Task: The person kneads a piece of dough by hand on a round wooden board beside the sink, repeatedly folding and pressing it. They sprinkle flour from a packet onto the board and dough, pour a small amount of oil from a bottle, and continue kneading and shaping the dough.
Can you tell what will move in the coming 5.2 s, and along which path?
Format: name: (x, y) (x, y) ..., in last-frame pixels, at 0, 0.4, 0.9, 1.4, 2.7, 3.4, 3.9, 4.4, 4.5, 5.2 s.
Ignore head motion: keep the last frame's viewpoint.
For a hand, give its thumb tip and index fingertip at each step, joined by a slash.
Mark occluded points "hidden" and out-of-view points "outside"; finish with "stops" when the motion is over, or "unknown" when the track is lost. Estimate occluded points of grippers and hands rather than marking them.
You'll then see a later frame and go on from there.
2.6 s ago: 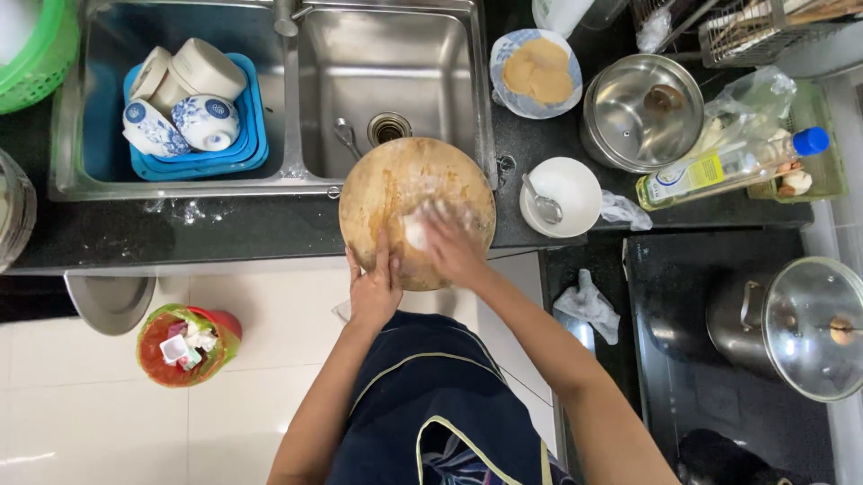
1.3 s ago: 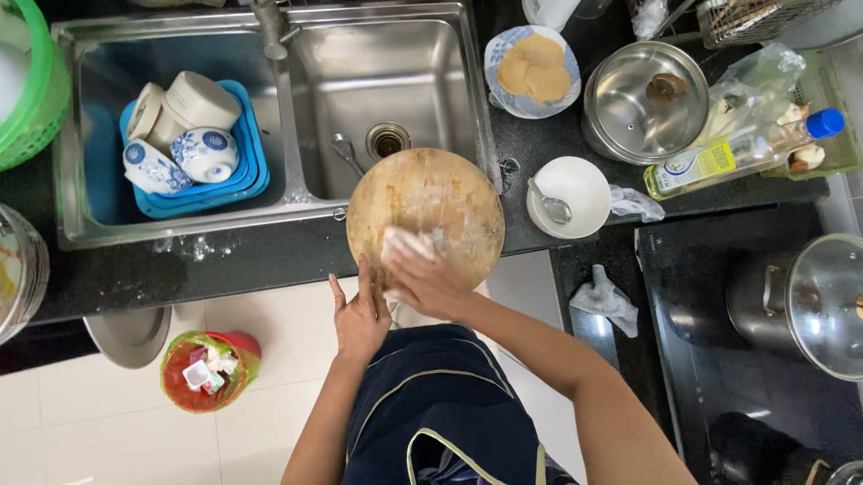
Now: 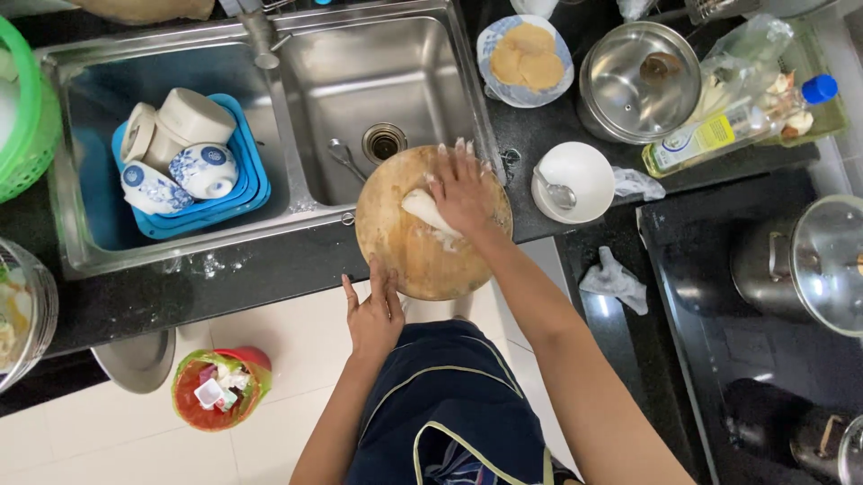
large piece of white dough: (429, 212) (424, 231) (423, 230) (422, 236) (420, 226) (414, 214) (417, 207) (412, 245) (423, 243) (427, 248)
left hand: (391, 291)/(374, 257) (395, 295)/(373, 261) (389, 293)/(363, 261) stops
right hand: (427, 188)/(437, 153) (424, 229)/(427, 193) (396, 246)/(389, 215) (396, 260)/(394, 224) (411, 201)/(423, 160) (408, 200)/(410, 167) (412, 202)/(417, 172) (391, 198)/(396, 176) (372, 227)/(383, 197) (392, 270)/(385, 234)

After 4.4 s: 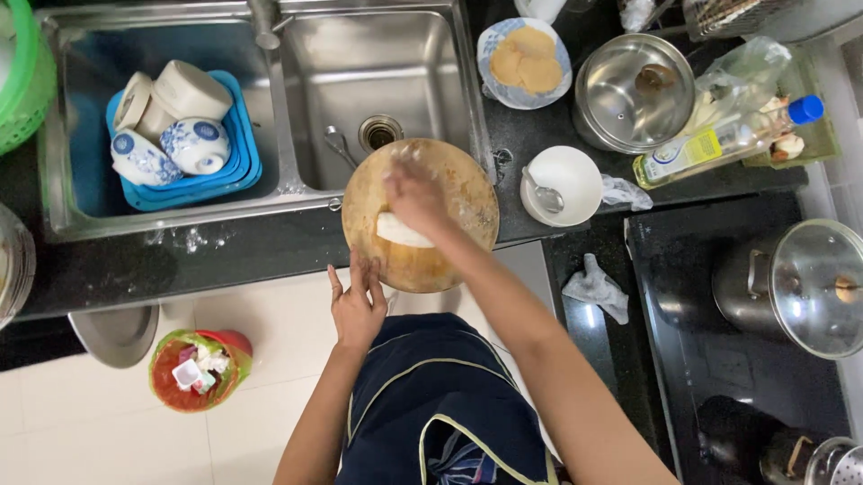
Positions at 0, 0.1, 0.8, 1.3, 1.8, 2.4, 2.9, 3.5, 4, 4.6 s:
large piece of white dough: (406, 232) (417, 231) (420, 234) (409, 202) (410, 185) (386, 227) (388, 220) (386, 229) (418, 199) (409, 213)
left hand: (373, 279)/(354, 248) (372, 279)/(350, 246) (375, 279)/(352, 246) (374, 280)/(355, 248) (374, 278)/(354, 247) (371, 277)/(349, 245) (373, 279)/(351, 244) (374, 275)/(355, 245) (379, 272)/(363, 241) (370, 242)/(368, 226)
right hand: (386, 183)/(392, 162) (366, 212)/(378, 183) (385, 255)/(379, 219) (409, 196)/(421, 161) (412, 183)/(423, 150) (374, 214)/(377, 179) (372, 216)/(381, 174) (394, 237)/(382, 208) (442, 193)/(445, 170) (433, 242)/(441, 202)

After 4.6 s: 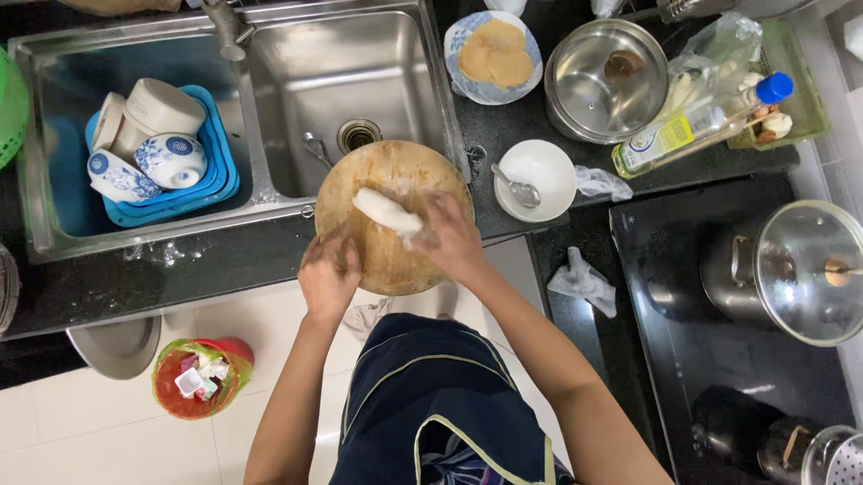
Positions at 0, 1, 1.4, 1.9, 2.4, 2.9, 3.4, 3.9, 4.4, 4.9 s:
small piece of white dough: hidden hidden hidden hidden hidden hidden hidden (437, 226) (425, 225) (420, 235)
left hand: (348, 242)/(345, 226) (403, 230)/(404, 218) (408, 230)/(405, 225) (406, 232)/(405, 216) (405, 236)/(402, 222) (407, 238)/(412, 229) (404, 238)/(409, 228) (399, 237)/(412, 221) (412, 239)/(413, 225) (406, 240)/(405, 230)
right hand: (413, 240)/(419, 199) (411, 244)/(411, 222) (436, 243)/(432, 228) (422, 244)/(421, 229) (442, 246)/(442, 232) (428, 248)/(418, 223) (443, 252)/(432, 240) (447, 229)/(443, 226) (434, 238)/(424, 201) (433, 240)/(424, 230)

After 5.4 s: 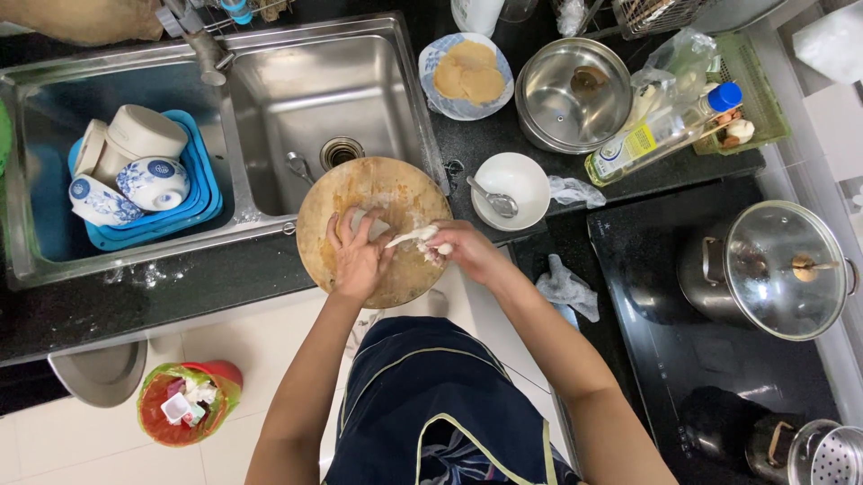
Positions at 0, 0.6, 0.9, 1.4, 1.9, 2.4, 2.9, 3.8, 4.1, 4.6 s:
small piece of white dough: (425, 238) (439, 208) (395, 239) (373, 241) (377, 246) (369, 252) (372, 254) (378, 258) (389, 258) (376, 270)
left hand: (393, 251)/(394, 237) (414, 260)/(367, 203) (367, 232)/(399, 231) (358, 240)/(364, 218) (313, 240)/(349, 206) (350, 236)/(372, 222) (326, 236)/(357, 224) (341, 227)/(387, 214) (357, 224)/(390, 223) (366, 223)/(390, 205)
right hand: (431, 241)/(424, 241) (451, 212)/(429, 191) (400, 239)/(395, 218) (383, 260)/(384, 217) (393, 237)/(382, 205) (388, 249)/(383, 211) (367, 277)/(353, 246) (373, 261)/(365, 219) (383, 249)/(379, 202) (378, 235)/(378, 186)

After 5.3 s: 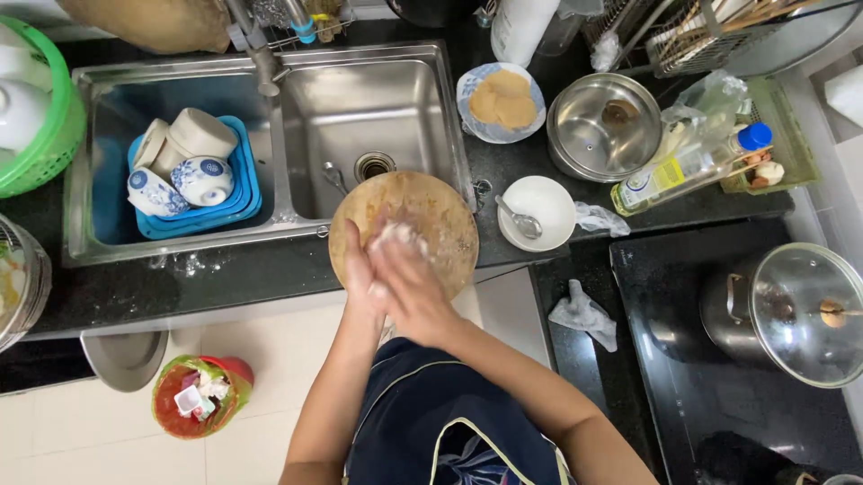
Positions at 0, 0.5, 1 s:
small piece of white dough: (379, 288) (383, 275) (387, 262)
left hand: (361, 231)/(399, 216) (385, 240)/(412, 234) (369, 228)/(399, 227)
right hand: (388, 274)/(388, 234) (399, 246)/(402, 199) (390, 266)/(385, 222)

